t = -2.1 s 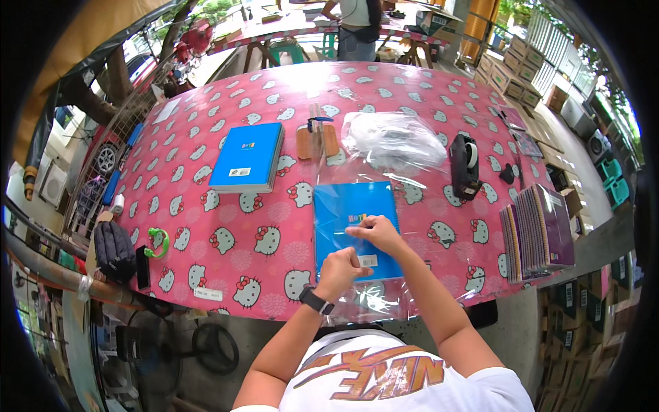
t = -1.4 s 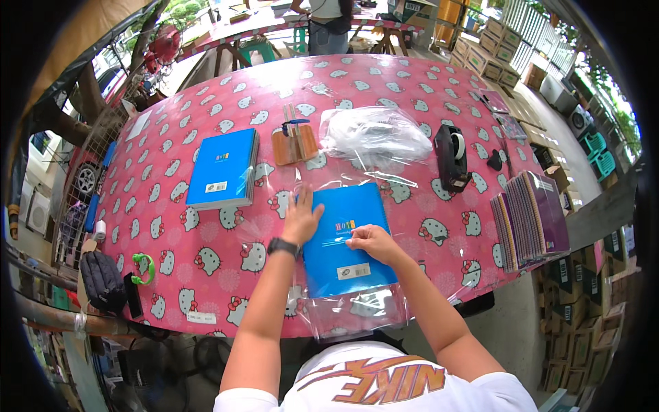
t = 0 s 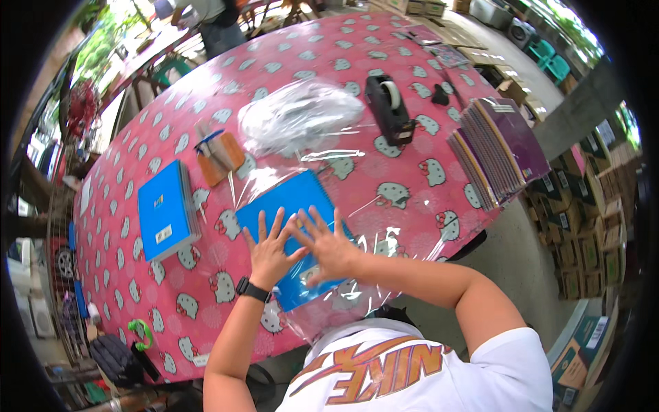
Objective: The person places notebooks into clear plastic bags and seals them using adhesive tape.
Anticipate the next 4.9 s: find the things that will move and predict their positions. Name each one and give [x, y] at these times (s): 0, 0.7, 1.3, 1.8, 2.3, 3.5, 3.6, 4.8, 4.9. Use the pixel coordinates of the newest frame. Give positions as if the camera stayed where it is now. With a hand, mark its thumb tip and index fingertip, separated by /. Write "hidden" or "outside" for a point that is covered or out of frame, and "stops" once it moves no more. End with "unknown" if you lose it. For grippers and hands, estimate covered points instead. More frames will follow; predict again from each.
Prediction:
stack of spiral notebooks with blue and purple covers: [295, 237] [300, 237] [304, 237] [304, 237] [309, 239] stops
clear plastic wrap: [302, 247] [306, 247] [309, 247] [308, 246] [313, 244] stops
right hand: [311, 274]/[297, 214] [409, 140]/[417, 135] [305, 236]/[319, 219] [356, 218]/[359, 213] [302, 171]/[303, 165] [303, 174]/[303, 172] [303, 176]/[304, 174] [296, 174]/[301, 177] [298, 179]/[302, 180]

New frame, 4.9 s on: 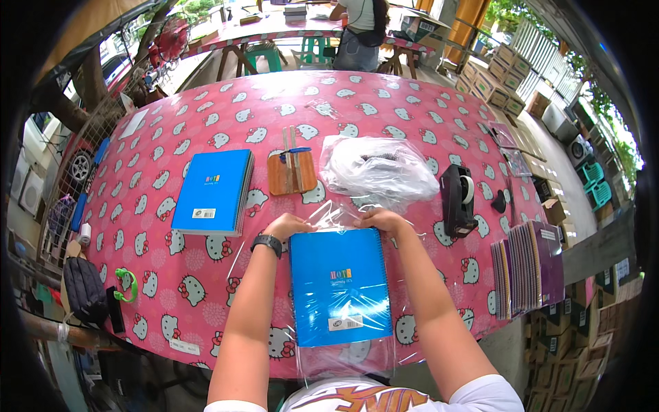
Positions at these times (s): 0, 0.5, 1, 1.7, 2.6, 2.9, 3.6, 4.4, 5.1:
stack of spiral notebooks with blue and purple covers: [340, 285] [341, 286] [337, 286] [338, 287] [340, 286] [346, 284] [339, 281] [341, 233] [353, 278]
clear plastic wrap: [341, 290] [343, 294] [338, 292] [339, 301] [340, 301] [345, 301] [341, 299] [343, 215] [354, 262]
left hand: [313, 227]/[310, 228] [306, 233]/[294, 233] [312, 233]/[307, 232] [313, 238]/[290, 229] [324, 257]/[323, 246] [335, 259]/[335, 247] [306, 249]/[289, 227] [314, 239]/[283, 194] [311, 300]/[261, 243]
right hand: [355, 225]/[356, 227] [327, 236]/[335, 232] [319, 213]/[337, 214] [327, 244]/[329, 242] [465, 205]/[465, 208] [458, 235]/[456, 238] [366, 268]/[386, 253] [377, 238]/[400, 192] [406, 291]/[435, 253]

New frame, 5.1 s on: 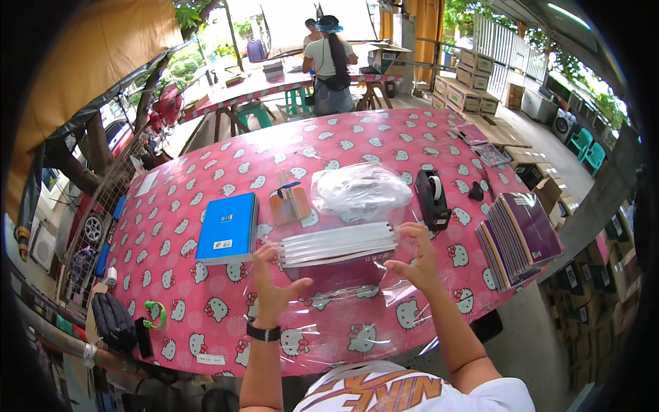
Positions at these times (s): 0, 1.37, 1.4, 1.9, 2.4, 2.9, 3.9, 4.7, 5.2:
left hand: [308, 281]/[267, 243] [309, 302]/[333, 254] [311, 303]/[335, 254] [313, 299]/[343, 254] unknown
right hand: [383, 266]/[399, 230] [382, 287]/[343, 256] [383, 288]/[343, 255] [440, 185]/[438, 185] [446, 219]/[446, 227] [332, 239]/[349, 240] [370, 192]/[373, 180] [364, 230]/[356, 214] [350, 235]/[339, 221]

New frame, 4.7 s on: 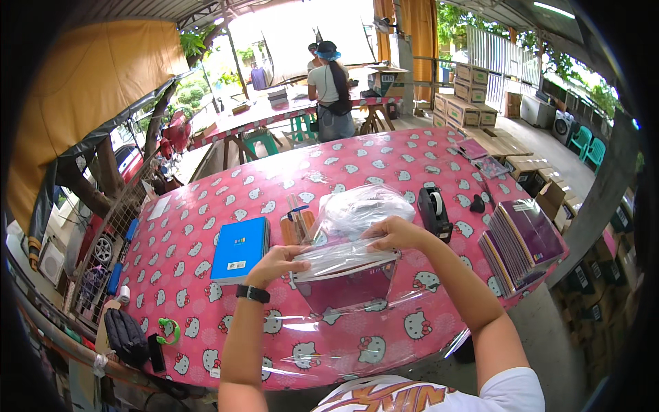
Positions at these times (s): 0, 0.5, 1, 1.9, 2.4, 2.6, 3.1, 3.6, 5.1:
clear plastic wrap: [345, 263] [344, 268] [345, 273] [342, 273] [343, 276] [344, 275] [344, 270] [346, 270] [347, 280]
left hand: [312, 253]/[313, 248] [322, 258]/[323, 251] [326, 282]/[336, 264] [307, 290]/[314, 270] [326, 287]/[330, 268] [324, 283]/[327, 274] [321, 264]/[315, 251] [325, 247]/[320, 248] [339, 319]/[314, 298]
right hand: [368, 246]/[361, 232] [356, 251]/[345, 239] [371, 271]/[358, 260] [370, 271]/[357, 262] [366, 276]/[355, 268] [367, 275]/[358, 269] [356, 243]/[361, 226] [345, 247]/[352, 242] [353, 313]/[361, 295]

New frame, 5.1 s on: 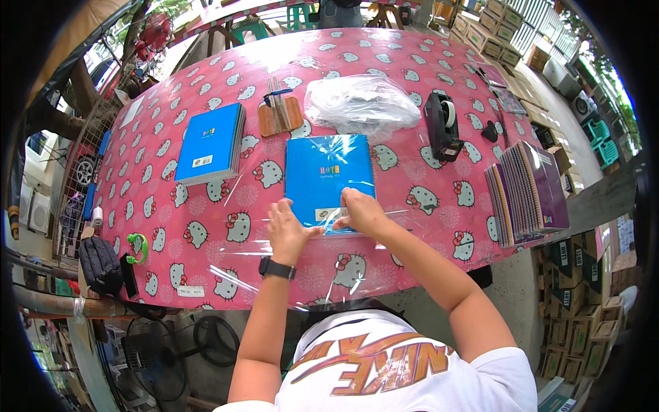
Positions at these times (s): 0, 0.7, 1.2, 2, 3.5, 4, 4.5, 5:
stack of spiral notebooks with blue and purple covers: [329, 182] [328, 184] [327, 186] [327, 186] [331, 183] [347, 172] [563, 178] [539, 177]
clear plastic wrap: [329, 182] [328, 184] [327, 186] [327, 186] [331, 183] [347, 172] [563, 178] [539, 177]
left hand: [316, 228]/[288, 201] [314, 230]/[276, 206] [314, 229]/[279, 206] [316, 228]/[278, 204] [329, 220]/[279, 192] [311, 189]/[300, 168] [563, 172]/[587, 173] [495, 194]/[515, 174]
right hand: [333, 223]/[345, 202] [454, 130]/[459, 133] [455, 157]/[454, 161] [410, 159]/[408, 160] [337, 203]/[341, 160] [395, 191]/[405, 162] [609, 224]/[604, 214] [571, 206]/[578, 198]

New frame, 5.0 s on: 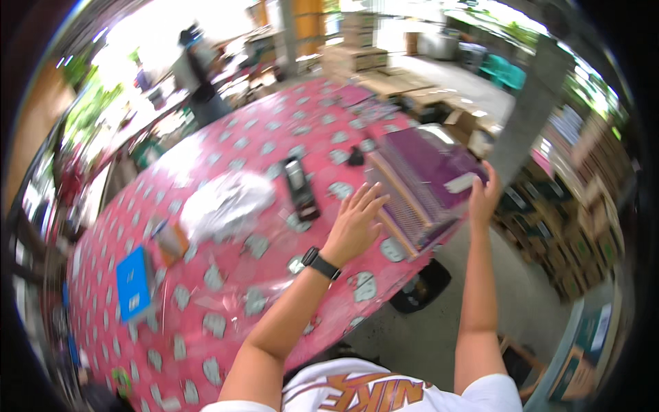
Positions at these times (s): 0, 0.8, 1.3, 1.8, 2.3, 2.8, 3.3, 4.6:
stack of blue notebooks: [136, 285] [136, 285] [136, 285] [136, 285] [136, 285] [136, 285] [141, 280] [246, 325]
clear plastic wrap: [257, 294] [216, 296] [240, 300] [239, 328] [234, 345] [224, 341] [200, 349] [200, 349]
left hand: [373, 227]/[383, 195] [202, 274]/[201, 269] [225, 296]/[214, 279] [219, 370]/[218, 360] [253, 379]/[240, 372] [215, 364]/[196, 360] [130, 295]/[125, 299] [208, 369]/[197, 347]
right hand: [478, 177]/[483, 164] [278, 286]/[266, 271] [288, 339]/[279, 333] [312, 332]/[314, 332] [278, 333]/[265, 311] [284, 320]/[277, 296] [161, 274]/[171, 271] [276, 294]/[268, 281]

